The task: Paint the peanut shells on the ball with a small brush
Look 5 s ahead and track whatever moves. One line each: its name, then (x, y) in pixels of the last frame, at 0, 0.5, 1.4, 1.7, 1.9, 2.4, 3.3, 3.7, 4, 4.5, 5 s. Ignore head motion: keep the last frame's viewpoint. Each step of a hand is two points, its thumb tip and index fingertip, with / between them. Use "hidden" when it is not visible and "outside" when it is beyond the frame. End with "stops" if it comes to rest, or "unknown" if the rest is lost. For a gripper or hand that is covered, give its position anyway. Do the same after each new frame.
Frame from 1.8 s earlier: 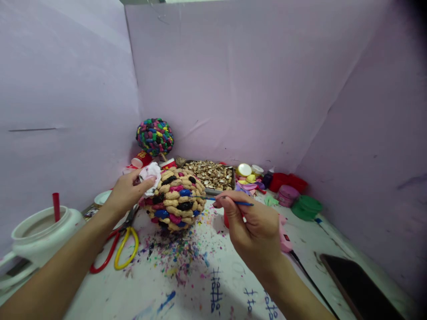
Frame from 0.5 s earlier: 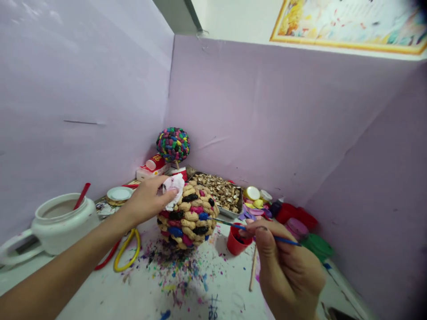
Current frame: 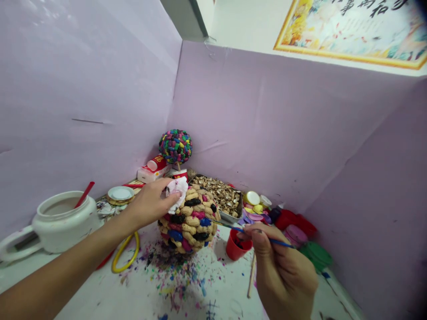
partly painted peanut shell ball: (189, 219) (189, 219) (188, 216) (183, 215) stops
thin blue paintbrush: (252, 233) (249, 237) (251, 234) (266, 229) (272, 226) (258, 225) (253, 230) (269, 226) (270, 224) (247, 226) (241, 229)
crumpled white tissue: (177, 192) (177, 191) (174, 189) (166, 185) (163, 181) (164, 179) (169, 181) stops
left hand: (180, 192)/(177, 192) (180, 192)/(176, 192) (179, 189)/(175, 188) (171, 188)/(168, 188) (165, 188)/(165, 186) (166, 186)/(166, 175) (169, 184)/(172, 179) stops
right hand: (255, 234)/(245, 235) (251, 237)/(242, 239) (252, 235)/(242, 234) (268, 228)/(258, 225) (274, 223)/(262, 224) (254, 216)/(256, 234) (248, 227)/(251, 242) (269, 213)/(267, 230) (279, 216)/(268, 222) (255, 225)/(245, 226) (249, 227)/(237, 233)

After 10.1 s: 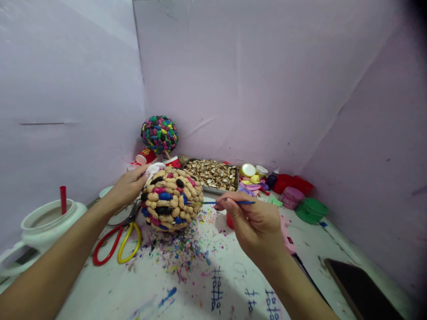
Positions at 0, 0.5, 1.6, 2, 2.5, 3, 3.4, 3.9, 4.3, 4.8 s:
thin blue paintbrush: (220, 203) (220, 201) (221, 203) (220, 203) (224, 197) (224, 199) (227, 199) (212, 208) stops
right hand: (225, 198)/(216, 207) (224, 200)/(215, 204) (226, 199)/(217, 206) (226, 198)/(217, 205) (230, 193)/(221, 200) (230, 195)/(220, 202) (233, 194)/(224, 201) (219, 208)/(208, 211) (218, 208)/(208, 211) (216, 211)/(206, 214)

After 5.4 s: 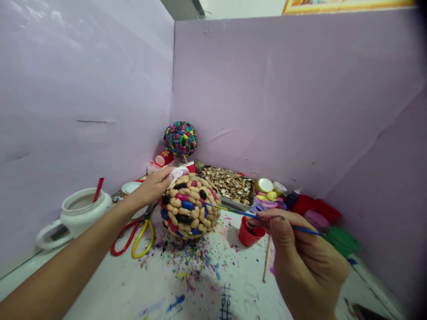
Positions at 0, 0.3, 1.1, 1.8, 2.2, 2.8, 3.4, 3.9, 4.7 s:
partly painted peanut shell ball: (191, 207) (191, 210) (191, 212) (192, 214) (191, 213) (187, 214) (186, 213) (187, 214) (189, 216)
thin blue paintbrush: (260, 219) (252, 227) (245, 242) (244, 244) (256, 241) (276, 205) (283, 204) (265, 220) (272, 221)
crumpled white tissue: (178, 174) (180, 178) (184, 181) (186, 182) (184, 181) (175, 177) (178, 174) (177, 176) (179, 178)
left hand: (175, 176)/(181, 172) (176, 180)/(184, 176) (178, 183)/(182, 183) (180, 185)/(186, 181) (179, 183)/(187, 178) (165, 186)/(180, 178) (178, 180)/(182, 174) (176, 180)/(184, 176) (180, 183)/(186, 174)
right hand: (270, 217)/(259, 219) (258, 226)/(245, 226) (246, 239)/(231, 239) (241, 243)/(228, 243) (257, 235)/(241, 236) (279, 196)/(274, 203) (290, 194)/(283, 204) (262, 215)/(265, 230) unknown

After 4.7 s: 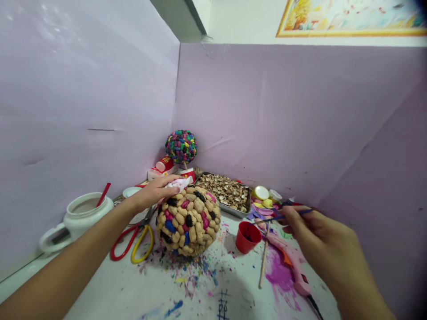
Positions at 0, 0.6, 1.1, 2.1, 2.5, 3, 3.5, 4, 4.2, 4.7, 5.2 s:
thin blue paintbrush: (265, 226) (273, 226) (268, 227) (257, 229) (255, 226) (259, 231) (259, 224) stops
crumpled white tissue: (180, 184) (184, 190) (184, 189) (184, 189) (186, 190) (186, 189) stops

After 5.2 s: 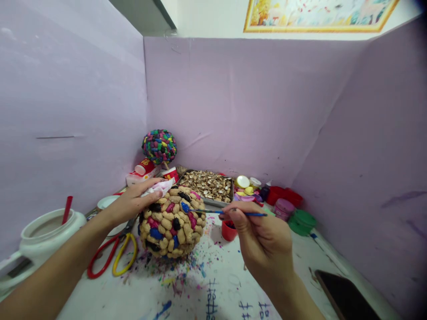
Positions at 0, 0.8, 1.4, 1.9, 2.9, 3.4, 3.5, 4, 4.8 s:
thin blue paintbrush: (225, 212) (225, 211) (229, 210) (229, 210) (225, 219) (219, 221) (218, 222) (218, 222) (229, 218)
right hand: (233, 210)/(222, 219) (233, 208)/(223, 215) (234, 209)/(225, 213) (235, 207)/(226, 211) (226, 218)/(217, 222) (223, 220)/(212, 223) (223, 221)/(212, 223) (223, 222)/(211, 225) (233, 217)/(223, 218)

